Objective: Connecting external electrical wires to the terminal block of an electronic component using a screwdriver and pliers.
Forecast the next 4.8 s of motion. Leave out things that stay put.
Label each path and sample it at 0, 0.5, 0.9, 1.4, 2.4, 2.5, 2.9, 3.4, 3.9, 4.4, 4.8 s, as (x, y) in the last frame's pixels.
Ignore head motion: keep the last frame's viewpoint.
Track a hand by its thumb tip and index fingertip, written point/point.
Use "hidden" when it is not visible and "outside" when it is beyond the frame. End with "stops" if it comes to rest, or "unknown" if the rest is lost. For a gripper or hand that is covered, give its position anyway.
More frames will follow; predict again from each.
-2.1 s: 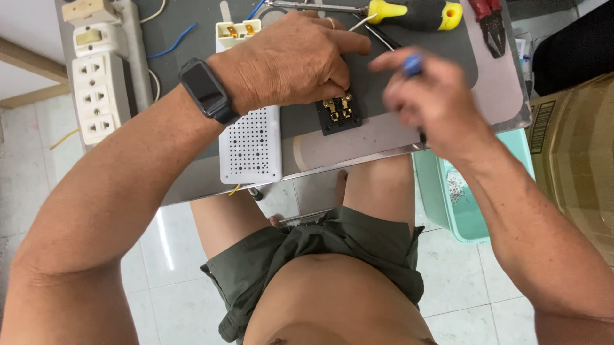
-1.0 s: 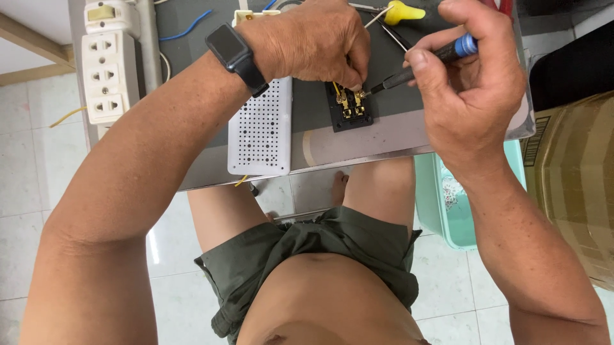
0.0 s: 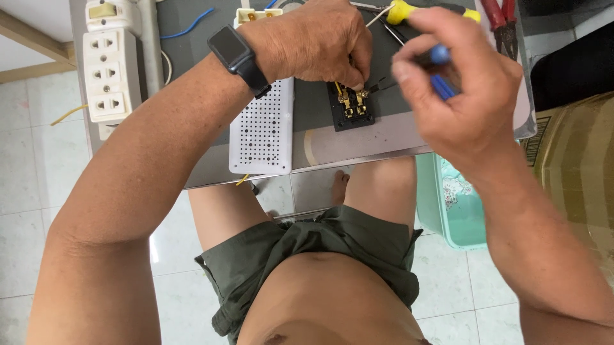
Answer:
black socket block with brass terminals: (351, 103) (351, 103) (351, 103) (351, 103) (351, 103) (351, 103) (351, 103) (351, 103) (352, 66) (368, 98) (218, 121)
black precision screwdriver with blue cap: (413, 69) (382, 79) (373, 73) hidden hidden hidden (381, 55) (414, 40) (391, 68) (391, 71) (391, 73)
short yellow wire: (338, 88) (338, 88) (338, 88) (338, 88) (338, 88) (338, 88) (338, 88) (338, 88) (338, 88) (337, 40) (158, 93)
short white wire: (373, 19) (370, 18) hidden hidden hidden hidden hidden (373, 16) (379, 39) (302, 62) (227, 84)
left hand: (357, 80)/(356, 84) (357, 82)/(353, 84) (358, 80)/(356, 82) (358, 80)/(352, 80) (356, 76)/(343, 68) (355, 77)/(350, 65) (360, 76)/(345, 77) (349, 70)/(351, 64) (378, 103)/(339, 39) (383, 135)/(346, 64) (246, 146)/(193, 110)
right hand: (403, 59)/(417, 14) (392, 50)/(383, 41) (392, 49)/(361, 25) (381, 53)/(358, 23) (377, 51)/(364, 56) (368, 49)/(369, 51) (377, 46)/(375, 42) (391, 36)/(408, 28) (410, 92)/(410, 80) (408, 141)/(401, 94) (283, 146)/(279, 125)

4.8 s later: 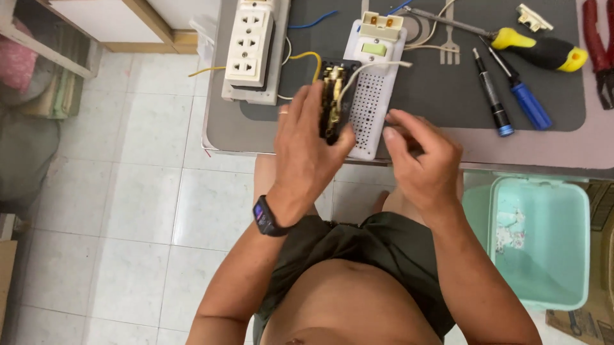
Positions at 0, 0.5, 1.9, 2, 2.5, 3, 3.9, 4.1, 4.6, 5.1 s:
black socket block with brass terminals: (335, 101) (373, 116) (419, 115) (417, 115) (431, 116) (404, 115) (398, 136) (398, 139) (384, 145) (401, 138)
short yellow wire: (317, 59) (359, 73) (391, 88) (390, 88) (403, 94) (395, 95) hidden hidden (386, 117) (414, 107)
short white wire: (363, 67) (408, 86) (447, 70) (445, 71) (464, 78) (440, 70) (464, 81) (442, 97) (419, 105) (450, 103)
left hand: (353, 126)/(329, 82) (383, 174)/(354, 108) (371, 101)/(370, 105) (373, 103)/(372, 107) (381, 107)/(379, 112) (381, 109)/(386, 87) (430, 87)/(442, 90) (418, 97)/(438, 98) (348, 139)/(360, 111) (398, 100)/(402, 95)
right hand: (391, 131)/(393, 111) (396, 126)/(401, 105) (407, 147)/(456, 105) (406, 147)/(456, 106) (421, 148)/(473, 110) (378, 142)/(445, 111) (402, 157)/(430, 143) (448, 127)/(490, 101) (432, 95)/(440, 106) (371, 164)/(429, 126)

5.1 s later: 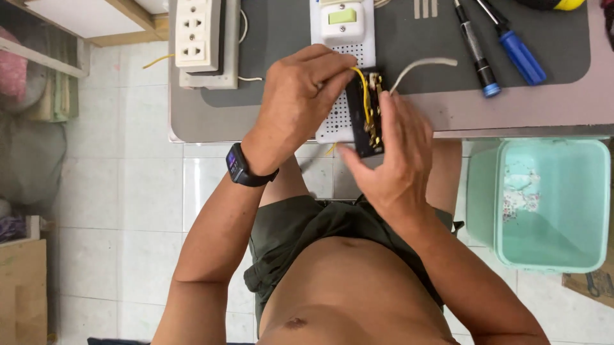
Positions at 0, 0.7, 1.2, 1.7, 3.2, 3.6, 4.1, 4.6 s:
black socket block with brass terminals: (366, 110) (382, 79) (390, 95) (394, 104) (349, 115) (336, 131) (329, 133) (320, 130)
short yellow wire: (361, 77) (377, 67) (388, 71) (405, 82) (335, 135) (317, 150) (304, 149) (298, 147)
short white wire: (413, 65) (400, 23) (406, 31) (417, 24) (410, 21) (393, 105) (415, 138) (383, 139)
left hand: (350, 69)/(354, 63) (370, 78)/(373, 64) (375, 79)/(380, 68) (387, 92)/(389, 74) (346, 80)/(357, 68) (333, 94)/(328, 117) (317, 92)/(337, 102) (310, 89)/(326, 104)
right hand: (339, 142)/(390, 95) (375, 115)/(413, 73) (378, 138)/(414, 69) (376, 146)/(433, 90) (418, 157)/(460, 122) (437, 58)/(425, 69) (388, 128)/(390, 120) (356, 143)/(352, 121)

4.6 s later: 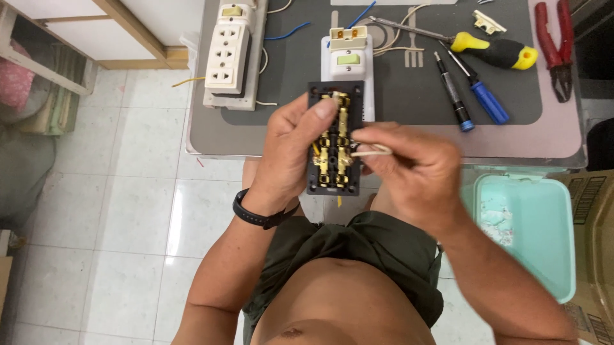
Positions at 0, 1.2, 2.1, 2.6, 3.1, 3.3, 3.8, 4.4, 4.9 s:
black socket block with brass terminals: (335, 138) (344, 137) (332, 125) (378, 91) (387, 81) (373, 78) (362, 91) (372, 83) (381, 77)
short yellow wire: (317, 150) (339, 206) (347, 194) (349, 143) (350, 101) (344, 100) (334, 118) (343, 92) (345, 87)
short white wire: (384, 149) (370, 109) (364, 156) (381, 169) (384, 135) hidden hidden hidden (375, 128)
left hand: (331, 105)/(340, 119) (333, 103)/(351, 122) (320, 99)/(332, 116) (389, 71)/(351, 93) (338, 117)/(340, 125) (357, 125)/(360, 128) (323, 124)/(323, 124) (346, 117)/(340, 132) (339, 114)/(335, 123)
right hand: (361, 153)/(359, 134) (371, 163)/(383, 103) (370, 177)/(385, 153) (408, 76)/(398, 66) (401, 58)/(403, 63) (399, 57)/(396, 57) (376, 78)/(355, 72) (393, 62)/(377, 51) (401, 55)/(401, 61)

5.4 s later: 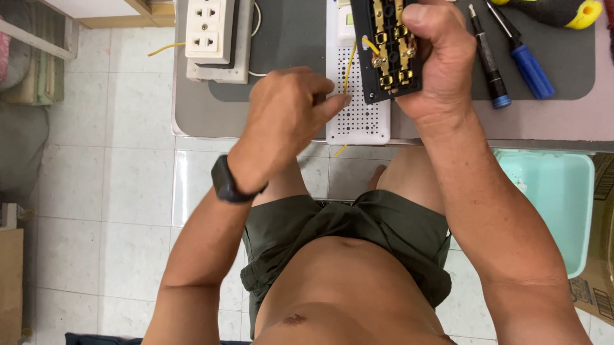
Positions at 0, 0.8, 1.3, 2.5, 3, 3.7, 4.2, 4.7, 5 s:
black socket block with brass terminals: (387, 43) (376, 54) (377, 59) (374, 66) (341, 135) (352, 153) (357, 146) (349, 179) (335, 170)
white perforated mounting board with switch: (350, 59) (350, 59) (350, 59) (385, 85) (369, 130) (389, 137) (382, 122) (387, 149) (358, 159)
left hand: (344, 93)/(314, 118) (335, 107)/(331, 109) (332, 102)/(335, 91) (390, 96)/(363, 71) (358, 176)/(335, 116) (365, 193)/(346, 131) (353, 186)/(346, 134) (363, 221)/(331, 153) (335, 231)/(330, 153)
right hand: (409, 15)/(410, 25) (394, 34)/(388, 31) (394, 48)/(385, 14) (366, 146)/(356, 165) (319, 193)/(329, 212) (343, 175)/(338, 168) (344, 176)/(337, 169) (336, 167)/(333, 168) (373, 203)/(339, 176)

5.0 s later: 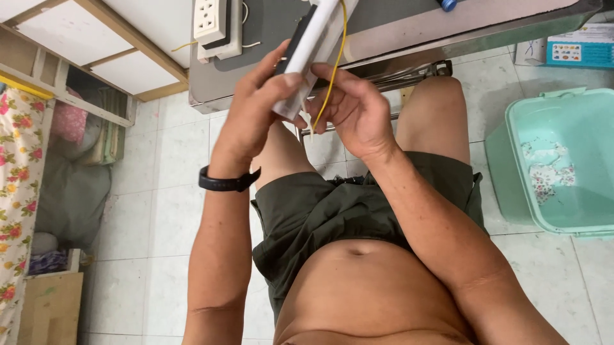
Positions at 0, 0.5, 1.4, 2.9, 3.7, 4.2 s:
black socket block with brass terminals: (295, 43) (308, 61) (297, 26) (328, 21) stops
black precision screwdriver with blue cap: (447, 4) (447, 4) (447, 4) (500, 3) outside outside
white perforated mounting board with switch: (317, 40) (346, 23) outside outside stops
short white wire: (305, 117) (304, 133) hidden hidden hidden hidden
left hand: (298, 78)/(294, 43) (315, 100)/(300, 38) (325, 50)/(281, 11) (339, 67)/outside (329, 41)/outside (330, 77)/(320, 7)
right hand: (341, 80)/(309, 69) (316, 96)/(312, 93) (406, 88)/(403, 80) outside/(494, 4) outside outside

